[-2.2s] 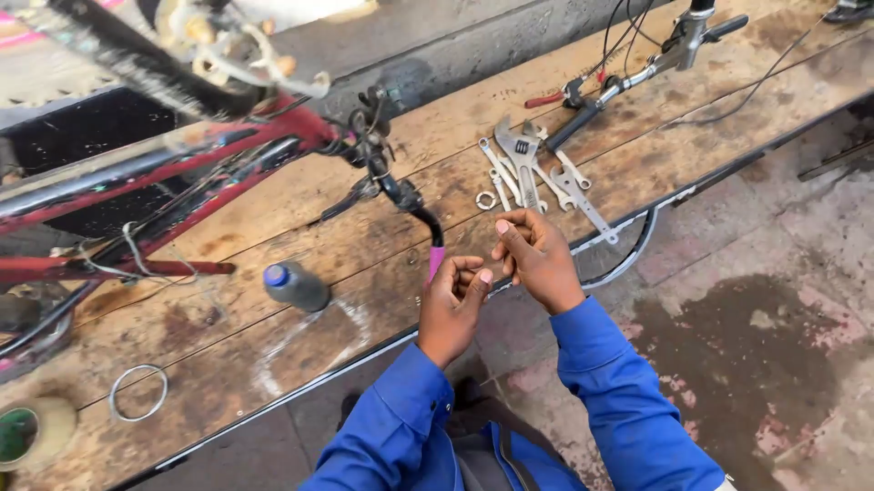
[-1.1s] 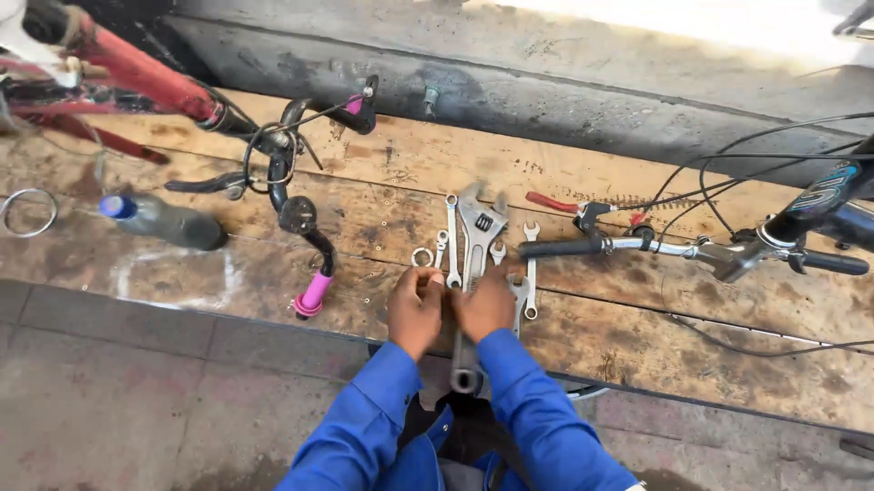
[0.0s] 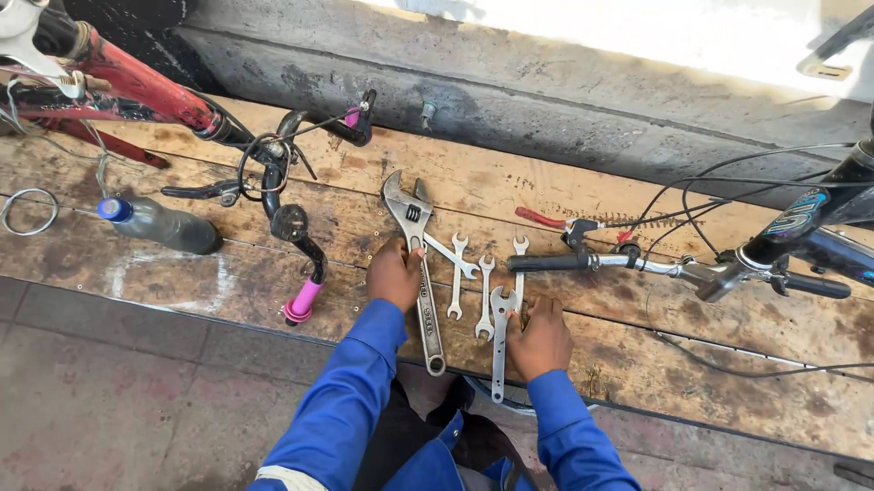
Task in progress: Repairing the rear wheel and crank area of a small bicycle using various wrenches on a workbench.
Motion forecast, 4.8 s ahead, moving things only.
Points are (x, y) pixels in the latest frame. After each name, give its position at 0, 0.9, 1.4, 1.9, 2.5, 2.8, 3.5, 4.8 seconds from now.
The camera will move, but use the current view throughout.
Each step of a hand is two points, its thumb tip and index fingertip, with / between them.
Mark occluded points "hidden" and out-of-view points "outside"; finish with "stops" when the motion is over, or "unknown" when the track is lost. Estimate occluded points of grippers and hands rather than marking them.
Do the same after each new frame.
large adjustable wrench: (419, 270) (403, 260) stops
silver combination wrench: (519, 284) (493, 263) (440, 299) (224, 343) outside outside outside outside
left hand: (419, 253)/(407, 252) (475, 326)/(477, 299) (409, 289)/(436, 296) (67, 351)/(137, 336) outside outside outside outside
right hand: (513, 316)/(531, 310) (490, 297)/(505, 295) (460, 327)/(466, 332) (225, 363)/(239, 362) outside outside outside outside

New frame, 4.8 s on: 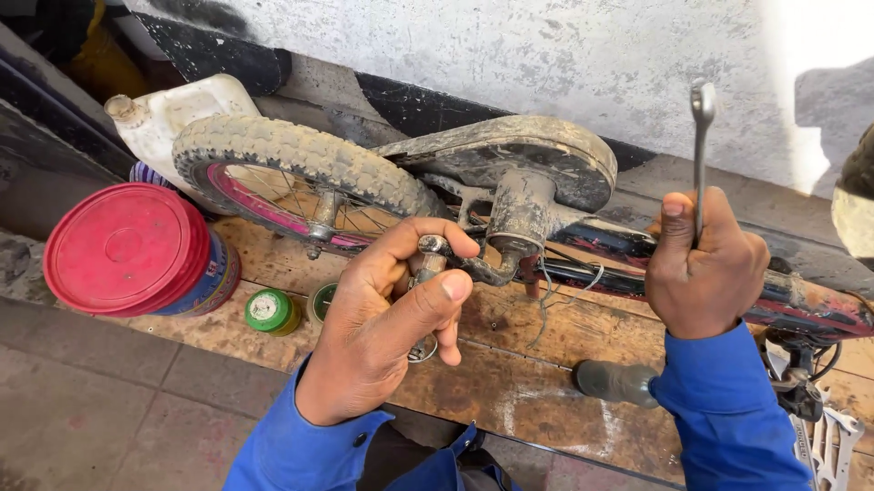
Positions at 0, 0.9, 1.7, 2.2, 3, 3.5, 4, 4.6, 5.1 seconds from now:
silver combination wrench: (701, 177) (571, 306) (505, 280) (530, 291) (472, 266) (439, 252) (491, 255) (445, 252) (445, 266)
metal pedal spindle: (427, 280) (426, 295) (427, 289) (433, 308) (418, 307) (423, 308) (416, 312) (416, 299) (413, 310)
left hand: (459, 274)/(477, 251) (446, 293)/(458, 226) (451, 305)/(464, 243) (467, 211)/(443, 267) (402, 219)/(434, 257) (427, 197)/(443, 274) (419, 199)/(432, 273) (415, 199)/(437, 262) (411, 210)/(432, 274)
right hand: (674, 200)/(672, 221) (589, 328)/(568, 291) (517, 296)/(504, 263) (498, 311)/(514, 275) (533, 292)/(526, 251) (570, 274)/(540, 268) (686, 271)/(642, 309) (555, 244)/(546, 308) (470, 302)/(489, 296)

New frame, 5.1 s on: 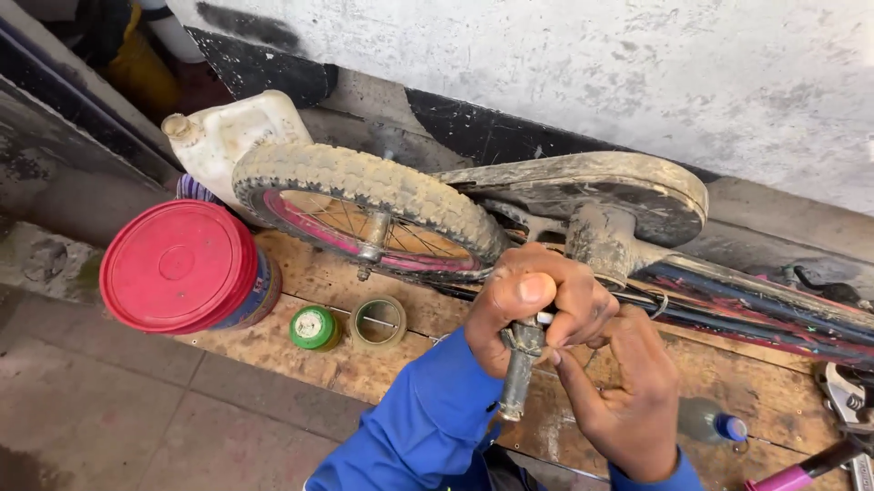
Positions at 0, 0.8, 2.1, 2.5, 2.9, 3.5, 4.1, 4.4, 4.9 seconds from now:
silver combination wrench: (546, 319) (514, 318) (734, 374) (717, 385) (592, 326) (555, 338) (606, 341) (597, 349) (584, 360)
metal pedal spindle: (519, 371) (528, 349) (512, 374) (512, 380) (518, 354) (521, 362) (510, 371) (525, 365) (531, 364)
left hand: (552, 282)/(557, 343) (476, 438)/(559, 292) outside/(556, 318) (527, 487)/(569, 348) (543, 468)/(567, 299) outside/(540, 288) (526, 477)/(541, 310) outside/(541, 312) outside/(534, 300)
right hand: (556, 349)/(575, 342) (484, 343)/(491, 359) (808, 415)/(793, 371) (759, 392)/(750, 376) (614, 347)/(607, 330) (529, 424)/(509, 352) (666, 353)/(616, 335) (527, 365)/(519, 361) (606, 386)/(601, 346)

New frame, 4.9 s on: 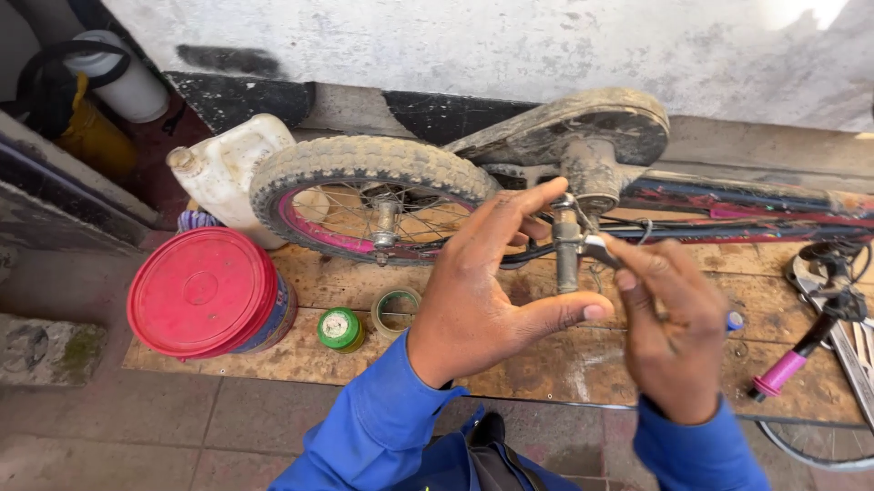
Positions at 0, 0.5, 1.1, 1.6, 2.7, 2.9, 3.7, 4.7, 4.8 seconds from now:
silver combination wrench: (604, 254) (645, 210) (601, 242) (588, 206) hidden hidden (639, 209) (654, 200) (643, 203)
metal pedal spindle: (567, 252) (569, 254) (565, 252) (566, 252) (601, 244) (603, 244) (614, 248) (605, 237) (604, 240)
left hand: (600, 312)/(565, 183) (610, 313)/(572, 183) (600, 316)/(558, 185) (602, 311)/(562, 184) (647, 264)/(613, 165) (650, 271)/(613, 168) (656, 281)/(619, 170) (652, 292)/(624, 166) (648, 297)/(620, 173)
right hand: (626, 268)/(614, 238) (675, 193)/(623, 199) (602, 260)/(594, 246) (610, 201)/(615, 196) (600, 279)/(582, 268) (600, 280)/(583, 266) (648, 213)/(654, 221) (679, 199)/(664, 181) (671, 207)/(656, 186)

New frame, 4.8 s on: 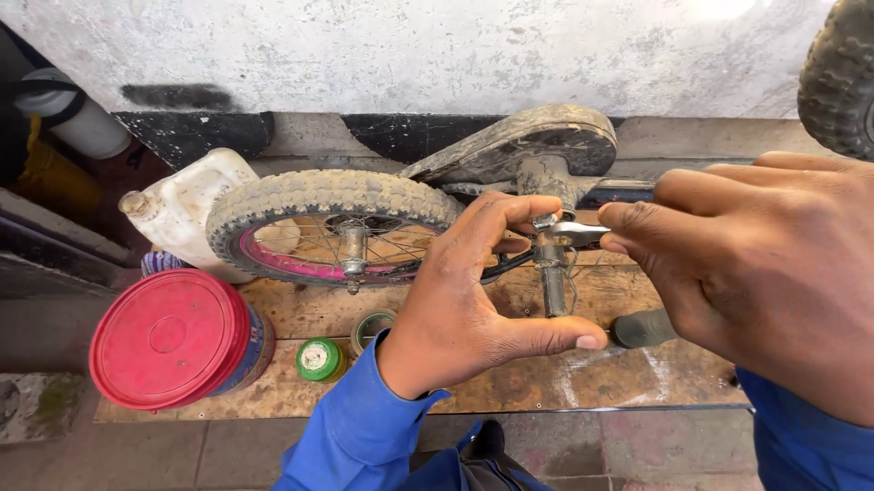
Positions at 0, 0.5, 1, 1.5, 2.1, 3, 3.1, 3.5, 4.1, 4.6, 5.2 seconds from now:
silver combination wrench: (590, 233) (572, 242) (616, 253) (574, 241) (596, 265) (529, 262) (541, 260) (606, 250) (531, 269) (584, 336) (582, 342)
left hand: (594, 339)/(561, 208) (593, 334)/(559, 206) (594, 331)/(556, 202) (599, 326)/(552, 206) (592, 337)/(550, 207) (597, 323)/(552, 201) (600, 332)/(554, 205) (602, 322)/(557, 203) (566, 343)/(523, 226) (533, 234)/(596, 240) (537, 242)/(587, 251)
right hand: (617, 236)/(601, 215) (574, 268)/(556, 280) (617, 269)/(618, 247) (576, 259)/(572, 234) (602, 283)/(586, 276) (550, 310)/(542, 284) (557, 312)/(546, 280) (620, 261)/(595, 241) (518, 289)/(504, 298) (587, 323)/(555, 316) (581, 329)/(552, 338)

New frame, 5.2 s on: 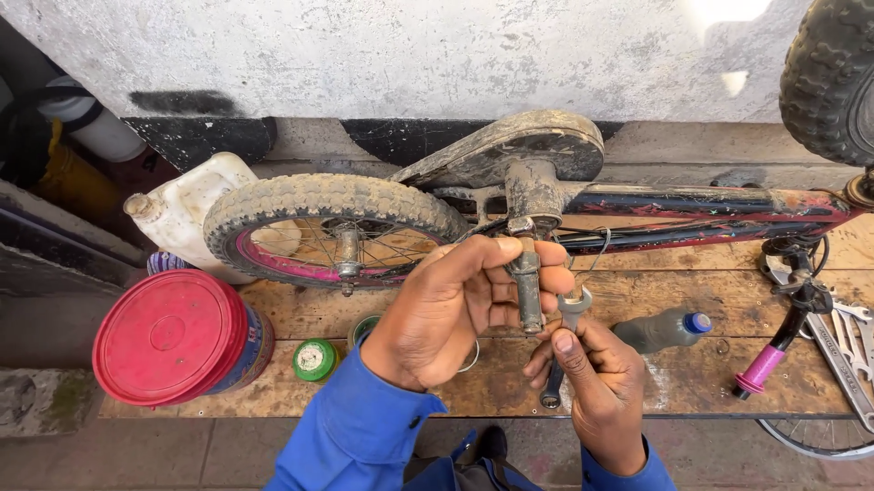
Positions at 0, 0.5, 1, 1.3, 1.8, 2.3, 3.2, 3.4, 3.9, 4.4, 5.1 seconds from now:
silver combination wrench: (563, 348) (578, 341) (625, 256) (601, 242) (518, 255) (565, 245) (566, 245) (558, 244) (536, 253) (508, 343) (553, 339)
left hand: (509, 248)/(561, 257) (509, 241)/(562, 251) (544, 234)/(546, 255) (505, 260)/(523, 249) (521, 273)/(516, 227) (571, 350)/(523, 206) (546, 349)/(516, 205) (538, 353)/(508, 205) (535, 338)/(512, 241) (505, 242)/(553, 262) (506, 239)/(534, 248)
right hand: (560, 335)/(534, 343) (575, 331)/(548, 346) (631, 256)/(620, 246) (598, 239)/(589, 232) (508, 276)/(495, 256) (593, 236)/(570, 236) (573, 239)/(572, 231) (567, 238)/(561, 230) (510, 285)/(517, 282) (512, 307)/(500, 297) (561, 311)/(546, 309)

